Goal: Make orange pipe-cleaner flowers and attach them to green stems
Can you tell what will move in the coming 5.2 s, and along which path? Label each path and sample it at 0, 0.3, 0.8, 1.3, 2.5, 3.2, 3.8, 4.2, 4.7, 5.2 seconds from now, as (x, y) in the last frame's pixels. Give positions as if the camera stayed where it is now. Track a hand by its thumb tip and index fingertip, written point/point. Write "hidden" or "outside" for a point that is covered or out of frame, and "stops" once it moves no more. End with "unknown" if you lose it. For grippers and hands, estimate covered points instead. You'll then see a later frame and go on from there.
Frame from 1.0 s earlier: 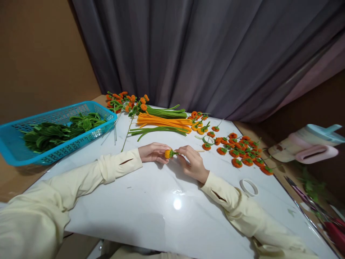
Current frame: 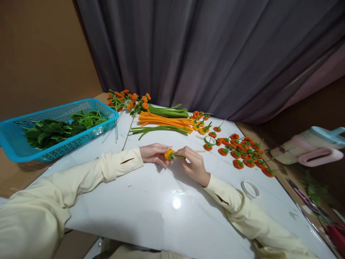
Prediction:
orange pipe-cleaner flower with short green stem: (170, 155) (169, 153) (169, 152) (170, 156) (168, 148) (168, 149) (168, 150) (169, 150) (168, 146) (167, 145)
thin wooden stick: (198, 151) (198, 151) (198, 151) (198, 151) (198, 151) (198, 151) (198, 151) (198, 151) (198, 151) (178, 146)
left hand: (173, 148)/(173, 155) (173, 145)/(172, 154) (173, 146)/(171, 152) (175, 151)/(171, 154) (168, 144)/(170, 151) (169, 144)/(170, 152) (171, 148)/(171, 152) (171, 147)/(170, 152) (168, 144)/(169, 146) (168, 143)/(168, 146)
right hand: (179, 156)/(175, 157) (180, 157)/(173, 155) (177, 159)/(171, 157) (172, 158)/(174, 161) (177, 156)/(171, 153) (177, 155)/(172, 154) (177, 156)/(173, 154) (181, 153)/(175, 153) (185, 152)/(179, 148) (184, 150)/(178, 146)

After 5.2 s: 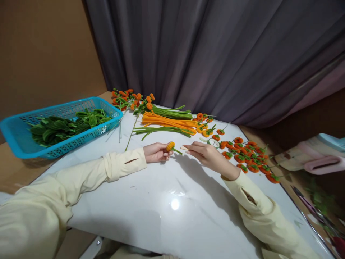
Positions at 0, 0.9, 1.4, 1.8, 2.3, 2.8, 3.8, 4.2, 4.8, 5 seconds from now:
orange pipe-cleaner flower with short green stem: (171, 147) (172, 149) (172, 149) (172, 148) (173, 149) (174, 155) (176, 170) (175, 162) (175, 169) (175, 180)
thin wooden stick: (185, 149) (215, 161) (182, 151) (215, 161) (213, 161) (213, 161) hidden hidden hidden hidden
left hand: (172, 145)/(172, 147) (172, 148)/(173, 152) (172, 148)/(173, 153) (171, 148)/(173, 152) (172, 146)/(175, 152) (178, 151)/(176, 154) (179, 169)/(178, 166) (178, 159)/(177, 161) (179, 168)/(177, 167) (180, 181)/(179, 178)
right hand: (188, 152)/(182, 148) (183, 157)/(178, 151) (183, 157)/(178, 153) (184, 155)/(178, 151) (183, 157)/(178, 153) (185, 158)/(179, 159) (180, 174)/(177, 175) (180, 171)/(175, 171) (181, 175)/(176, 176) (181, 185)/(176, 187)

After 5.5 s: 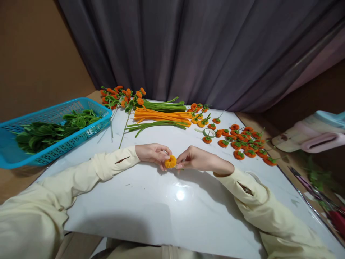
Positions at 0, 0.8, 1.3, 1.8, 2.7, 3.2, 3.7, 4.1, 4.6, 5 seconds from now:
orange pipe-cleaner flower with short green stem: (170, 163) (170, 161) (172, 153) (171, 149) (166, 146) stops
left hand: (169, 159)/(171, 158) (170, 159)/(173, 156) (172, 158)/(178, 146) (171, 153)/(175, 146) (168, 142)/(172, 141) (169, 144)/(172, 142) (168, 140)/(171, 142) (168, 142)/(172, 141) (169, 146)/(173, 144) (166, 147)/(172, 145)
right hand: (176, 168)/(174, 171) (175, 165)/(177, 174) (174, 156)/(175, 165) (175, 157)/(174, 163) (179, 148)/(175, 151) (179, 148)/(174, 151) (179, 148)/(173, 149) (179, 148)/(173, 148) (179, 146)/(177, 145) (176, 147)/(177, 148)

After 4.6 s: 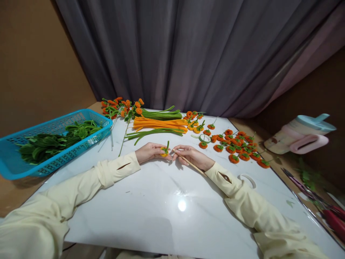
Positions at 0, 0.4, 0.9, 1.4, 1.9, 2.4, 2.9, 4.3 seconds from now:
right hand: (176, 152)/(174, 151) (173, 152)/(174, 154) (173, 157)/(171, 158) stops

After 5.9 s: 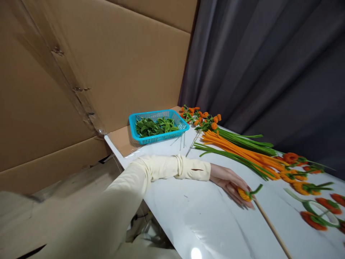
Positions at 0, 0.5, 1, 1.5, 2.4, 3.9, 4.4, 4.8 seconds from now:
orange pipe-cleaner flower with short green stem: (246, 194) (245, 195) (253, 202) (261, 201) (263, 196) (270, 195) (274, 195) (273, 197)
left hand: (247, 191)/(252, 198) (247, 193)/(257, 200) (261, 207)/(260, 203) (267, 207)/(265, 206) (267, 200)/(269, 198) (266, 187)/(281, 198) (275, 193)/(278, 202) (283, 192)/(277, 206)

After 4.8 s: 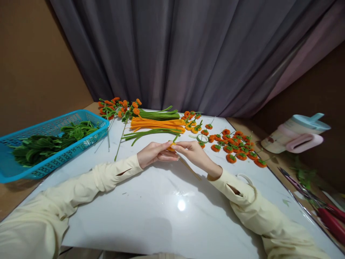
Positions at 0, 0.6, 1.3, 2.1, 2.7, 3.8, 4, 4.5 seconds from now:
orange pipe-cleaner flower with short green stem: (172, 147) (173, 146) (173, 145) (174, 145) (173, 143) (171, 148) (171, 149) (171, 154)
left hand: (173, 141)/(177, 151) (176, 144)/(175, 154) (171, 141)/(171, 153) (172, 142)/(170, 153) (172, 144)/(172, 149) (173, 151)/(176, 151) (172, 154)/(177, 150) (173, 161)/(177, 154)
right hand: (172, 146)/(171, 152) (174, 151)/(173, 139) (176, 150)/(169, 137) (174, 152)/(170, 140) (175, 151)/(174, 145) (175, 152)/(172, 151) (175, 152)/(173, 154) (174, 159)/(174, 156)

